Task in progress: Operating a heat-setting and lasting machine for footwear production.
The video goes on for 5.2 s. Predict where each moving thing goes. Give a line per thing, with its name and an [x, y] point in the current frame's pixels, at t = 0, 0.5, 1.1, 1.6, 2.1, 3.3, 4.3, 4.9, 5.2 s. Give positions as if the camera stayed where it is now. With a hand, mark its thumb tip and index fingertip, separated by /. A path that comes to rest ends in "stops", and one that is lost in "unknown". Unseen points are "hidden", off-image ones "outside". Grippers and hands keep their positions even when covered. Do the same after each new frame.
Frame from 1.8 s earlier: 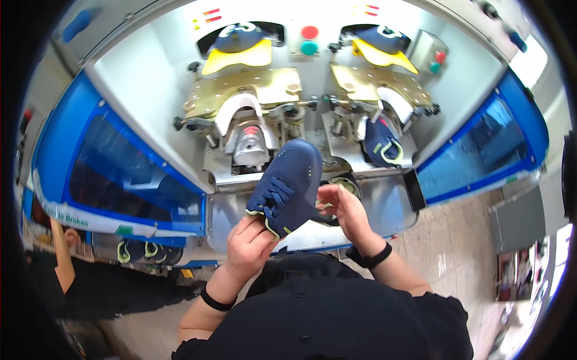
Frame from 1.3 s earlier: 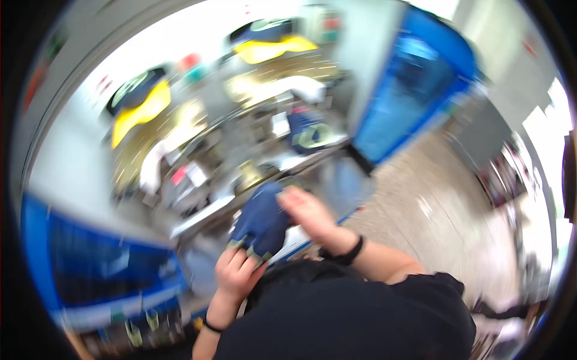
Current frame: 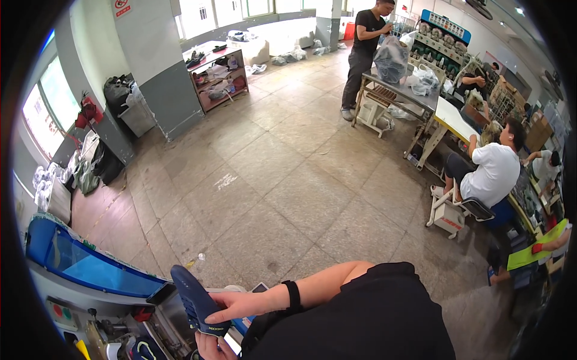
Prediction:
navy shoe upper with green lining: [200, 304] [193, 305] [188, 313] [193, 307] [193, 306] [194, 308] [195, 302] [199, 298] [200, 299]
left hand: [220, 336]/[217, 328] [215, 336]/[207, 325] [211, 343]/[209, 340] [216, 340]/[210, 332] [216, 338]/[211, 331] [222, 338]/[216, 332] [222, 335]/[216, 328] stops
right hand: [210, 320]/[194, 310] [219, 334]/[213, 318] [214, 337]/[212, 323] [209, 319]/[215, 314] [211, 317]/[216, 312] [214, 321]/[219, 314] [213, 316]/[215, 311] [219, 316]/[208, 308] [221, 320]/[205, 302]

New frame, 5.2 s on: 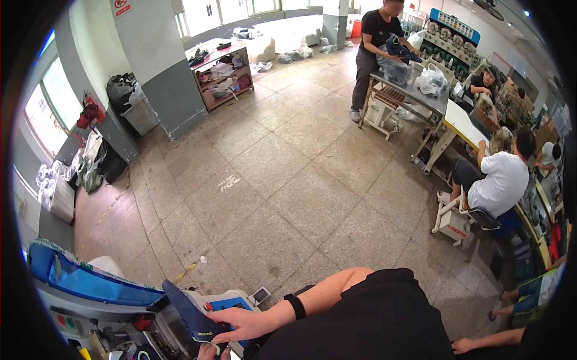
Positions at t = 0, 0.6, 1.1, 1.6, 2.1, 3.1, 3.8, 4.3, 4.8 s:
left hand: [224, 349]/[217, 342] [217, 352]/[211, 348] [216, 352]/[206, 348] [218, 348]/[207, 345] [218, 349]/[207, 345] [218, 351]/[213, 350] [218, 350]/[212, 346] [221, 352]/[210, 349] [214, 351]/[209, 350]
right hand: [218, 341]/[202, 321] [210, 345]/[200, 333] [212, 343]/[204, 337] [214, 338]/[210, 336] [214, 338]/[208, 334] [212, 338]/[208, 336] [212, 336]/[208, 332] [212, 336]/[210, 333] [207, 338]/[203, 335]

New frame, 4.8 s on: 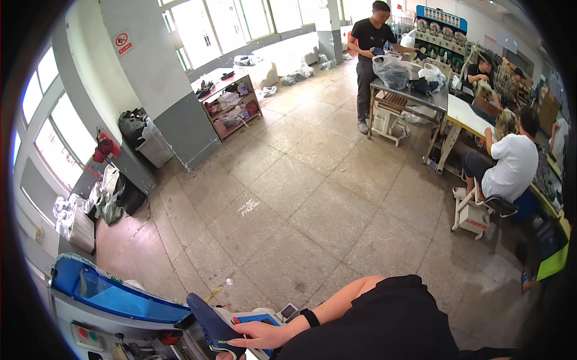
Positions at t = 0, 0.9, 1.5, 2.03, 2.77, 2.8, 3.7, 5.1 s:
navy shoe upper with green lining: [215, 328] [220, 325] [222, 327] [227, 338] [233, 345] [236, 345] [252, 336] outside
left hand: [240, 356]/[234, 354] [241, 354]/[235, 350] [242, 356]/[237, 353] [237, 359]/[238, 353] outside/[226, 356] [222, 359]/[226, 356] [242, 350]/[242, 344] outside
right hand: [232, 341]/[228, 340] [237, 347]/[233, 336] [239, 347]/[233, 337] [232, 315]/[228, 319] [216, 334]/[204, 329] [221, 335]/[209, 330] [241, 334]/[243, 330] outside

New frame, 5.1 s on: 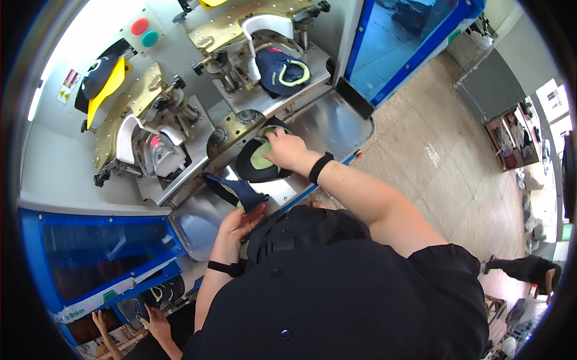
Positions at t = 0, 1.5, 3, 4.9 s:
navy shoe upper with green lining: [236, 192] [226, 216] [230, 206] [276, 207]
navy shoe upper with green lining: [264, 153] [247, 206] [210, 217] [265, 222]
navy shoe upper with green lining: [283, 72] [283, 72] [201, 213] [262, 234]
navy shoe upper with green lining: outside outside outside [227, 243]
navy shoe upper with green lining: [99, 76] [99, 76] [99, 76] [182, 264]
left hand: [247, 204]/[252, 200] [232, 215]/[236, 208] [183, 241]/[182, 223] [234, 248]/[235, 242]
right hand: [268, 155]/[271, 139] [291, 129]/[293, 117] outside [283, 179]/[276, 200]

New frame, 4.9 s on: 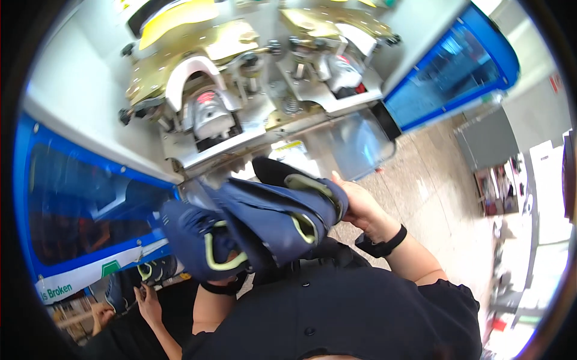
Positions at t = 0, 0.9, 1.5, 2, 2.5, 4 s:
navy shoe upper with green lining: [317, 196] [423, 311] [438, 310] [430, 312] [424, 291] [457, 304]
navy shoe upper with green lining: [302, 209] [428, 303] [444, 308] [431, 317] [425, 299] [459, 304]
navy shoe upper with green lining: [284, 223] [403, 266] [435, 277] [418, 311] [410, 299] [450, 301]
navy shoe upper with green lining: [252, 225] [442, 284] [461, 306] [431, 328] [420, 315] [458, 303]
navy shoe upper with green lining: [200, 238] [452, 260] [472, 305] [448, 345] [444, 331] [480, 303]
left hand: [257, 232]/[258, 225] [436, 273]/[439, 268] [471, 298]/[469, 299] [441, 335]/[435, 340] [431, 311]/[423, 327] [472, 299]/[470, 304]
right hand: [334, 171]/[322, 189] [443, 316]/[445, 296] [448, 315]/[445, 311] [430, 324]/[417, 325] [421, 312]/[406, 317] [449, 313]/[447, 310]

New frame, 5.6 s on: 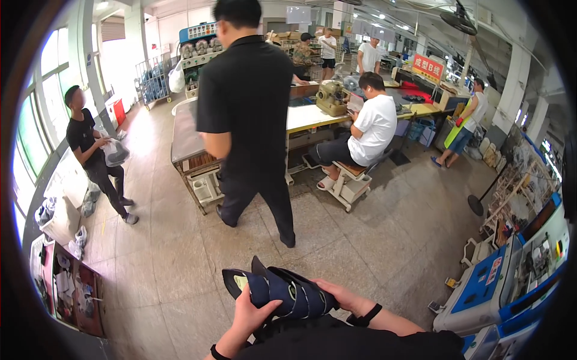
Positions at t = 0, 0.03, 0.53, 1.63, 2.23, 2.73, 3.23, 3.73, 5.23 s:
navy shoe upper with green lining: [252, 288] [253, 287] [259, 278] [331, 262] [309, 266] [306, 280] [306, 286] [308, 284] [306, 269]
left hand: [280, 302]/[263, 284] [280, 302]/[262, 284] [296, 301]/[276, 288] [341, 289]/[342, 279] [304, 278]/[306, 271] [301, 296]/[304, 279] [301, 300]/[305, 283] [303, 300]/[307, 284] [299, 292]/[303, 275]
right hand: [319, 282]/[306, 284] [318, 282]/[306, 283] [310, 269]/[296, 274] [343, 265]/[326, 270] [331, 272]/[318, 278] [329, 281]/[318, 276] [328, 293]/[314, 272] [331, 294]/[317, 269] [328, 280]/[317, 264]

